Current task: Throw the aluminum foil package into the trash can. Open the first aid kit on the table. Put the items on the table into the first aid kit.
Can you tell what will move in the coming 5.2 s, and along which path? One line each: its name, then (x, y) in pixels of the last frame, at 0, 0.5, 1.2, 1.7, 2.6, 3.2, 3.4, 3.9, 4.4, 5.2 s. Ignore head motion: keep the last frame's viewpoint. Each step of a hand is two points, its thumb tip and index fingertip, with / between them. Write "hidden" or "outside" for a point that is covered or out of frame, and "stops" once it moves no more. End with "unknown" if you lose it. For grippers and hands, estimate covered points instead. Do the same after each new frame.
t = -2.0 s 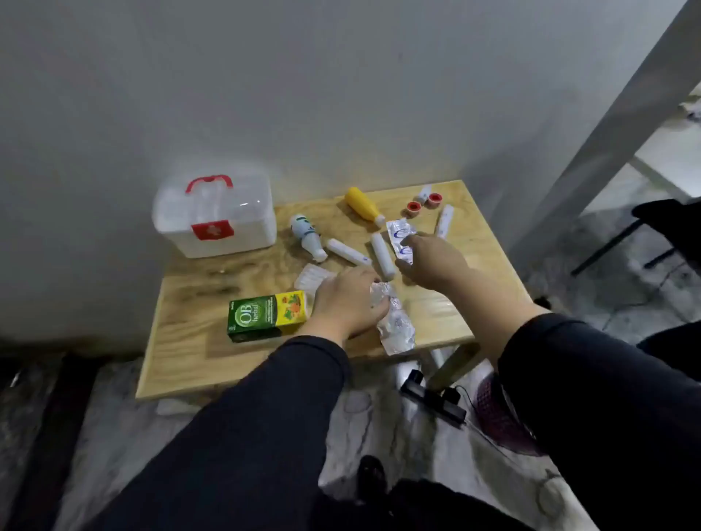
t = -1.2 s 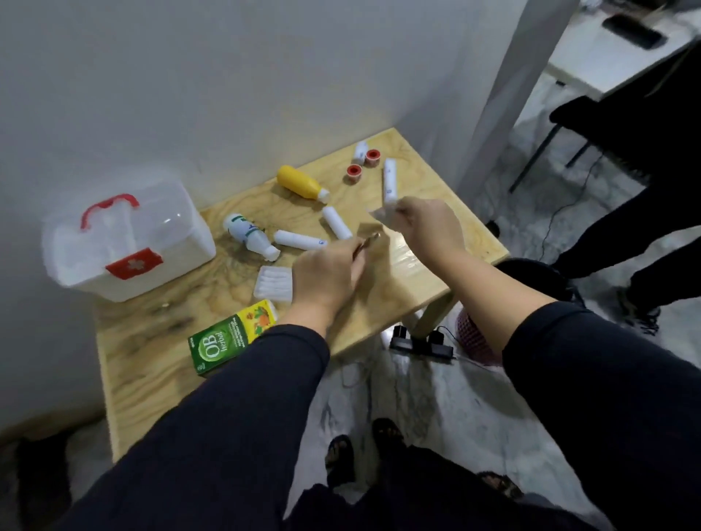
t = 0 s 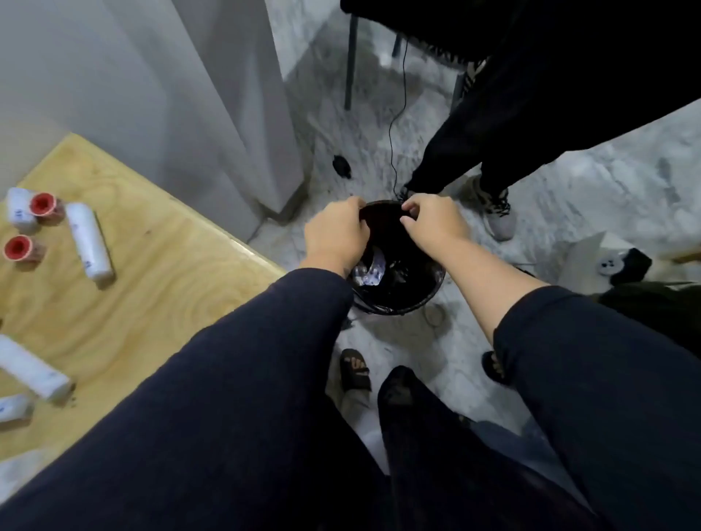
left hand: (360, 217)/(361, 198) (108, 314)/(100, 268) outside outside outside unknown
right hand: (402, 214)/(401, 205) (198, 276)/(201, 247) outside outside outside outside outside outside outside outside

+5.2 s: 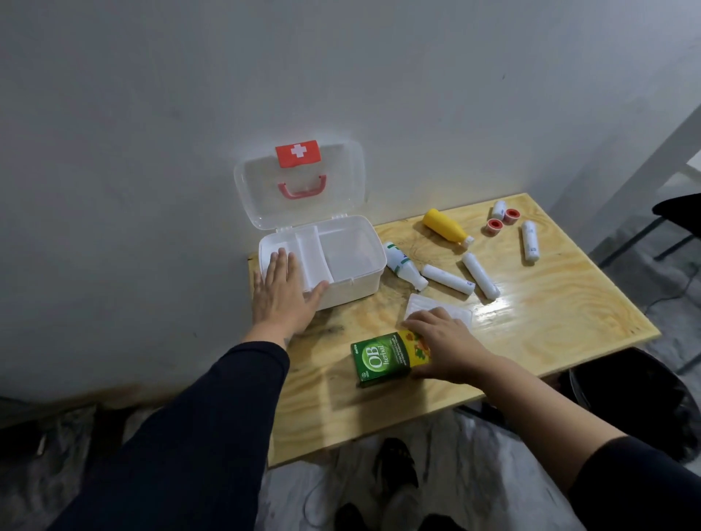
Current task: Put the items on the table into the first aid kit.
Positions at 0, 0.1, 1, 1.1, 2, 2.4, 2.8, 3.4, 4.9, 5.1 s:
green and yellow OB Herbal box: (391, 356) (392, 356) (335, 248) (333, 253) (334, 260) stops
clear plastic case of cotton swabs: (438, 310) (438, 310) (438, 310) (438, 310) (438, 310) (436, 313) (417, 250) (339, 240) hidden hidden
right hand: (406, 369)/(397, 317) (412, 370)/(400, 323) (347, 250)/(342, 231) (341, 255)/(340, 239) (401, 266)/(401, 253) (442, 336)/(443, 302) (424, 274)/(430, 239) (354, 250)/(344, 230) (413, 283)/(417, 265) (419, 291)/(421, 274)

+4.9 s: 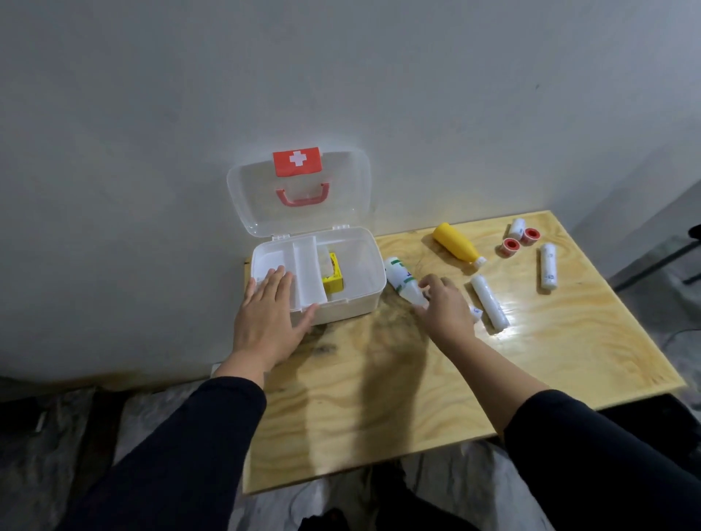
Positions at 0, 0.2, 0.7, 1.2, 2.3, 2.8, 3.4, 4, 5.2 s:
white bottle with green label: (405, 282) (404, 283) (406, 271) (360, 221) (353, 247) stops
yellow bottle with white cap: (458, 244) (458, 244) (458, 244) (458, 244) (458, 244) (457, 242) (444, 220) (361, 273) (361, 266)
long white bandage roll: (473, 311) (473, 311) (473, 311) (473, 311) (473, 311) (473, 311) (473, 311) (473, 311) (484, 291)
long white bandage roll: (490, 302) (490, 302) (490, 302) (490, 302) (490, 302) (490, 302) (490, 302) (490, 302) (493, 288)
right hand: (414, 305)/(421, 286) (420, 314)/(424, 297) (410, 256)/(415, 241) (365, 198)/(373, 181) (468, 253)/(469, 239) (486, 257)/(480, 249) (456, 191)/(464, 179) (360, 256)/(362, 240) (496, 295)/(493, 294)

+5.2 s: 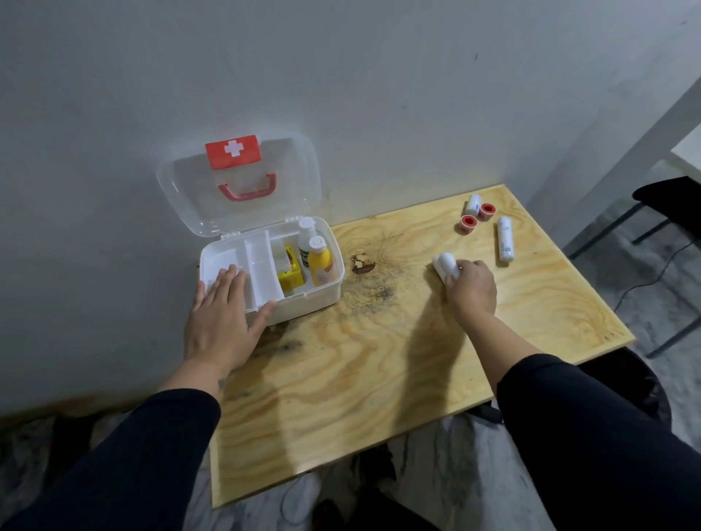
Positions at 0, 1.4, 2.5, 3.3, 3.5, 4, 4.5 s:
long white bandage roll: (442, 270) (297, 270) stops
long white bandage roll: (452, 266) (302, 277) (318, 280) stops
long white bandage roll: (505, 239) (505, 239) (508, 227) (487, 184) (474, 191) (437, 168) (266, 231)
short white bandage roll: (473, 205) (473, 205) (473, 205) (471, 195) (466, 199) (427, 183) (255, 255)
left hand: (270, 299)/(239, 268) (271, 294)/(228, 262) (264, 284)/(236, 274) (439, 230)/(434, 214) (438, 236)/(432, 220) (402, 228)/(400, 201) (230, 299)/(195, 266)
right hand: (456, 273)/(454, 272) (301, 278)/(292, 267) (504, 234)/(507, 226) (475, 192)/(485, 195) (470, 196)/(472, 201) (429, 182)/(429, 188) (250, 257)/(267, 249)

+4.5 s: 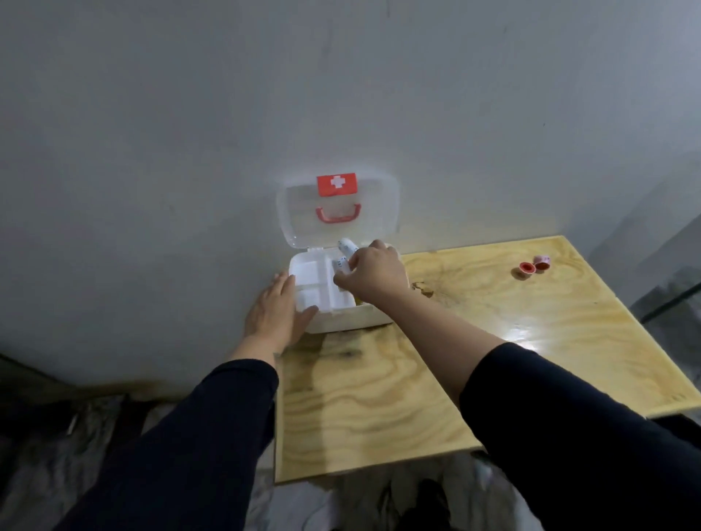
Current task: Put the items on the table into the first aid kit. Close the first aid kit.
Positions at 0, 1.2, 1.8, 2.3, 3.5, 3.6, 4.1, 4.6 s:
long white bandage roll: (349, 249) (335, 261) (337, 279) stops
short white bandage roll: (341, 266) (307, 297) stops
red and white tape roll: (526, 269) (526, 269) (526, 269) (523, 279) (300, 274) stops
red and white tape roll: (541, 263) (541, 263) hidden hidden (318, 252) (317, 256) (313, 265) (313, 265)
left hand: (313, 300)/(288, 270) (383, 267)/(383, 247) (488, 287)/(486, 271) (486, 290)/(481, 273) (319, 294)/(291, 269) (319, 294)/(291, 268) (319, 294)/(286, 264) (330, 299)/(289, 263)
right hand: (339, 266)/(350, 263) (452, 270)/(439, 266) (531, 266)/(514, 256) (519, 278)/(513, 273) (324, 256)/(306, 248) (323, 256)/(309, 249) (322, 229)/(315, 213) (352, 202)/(346, 187)

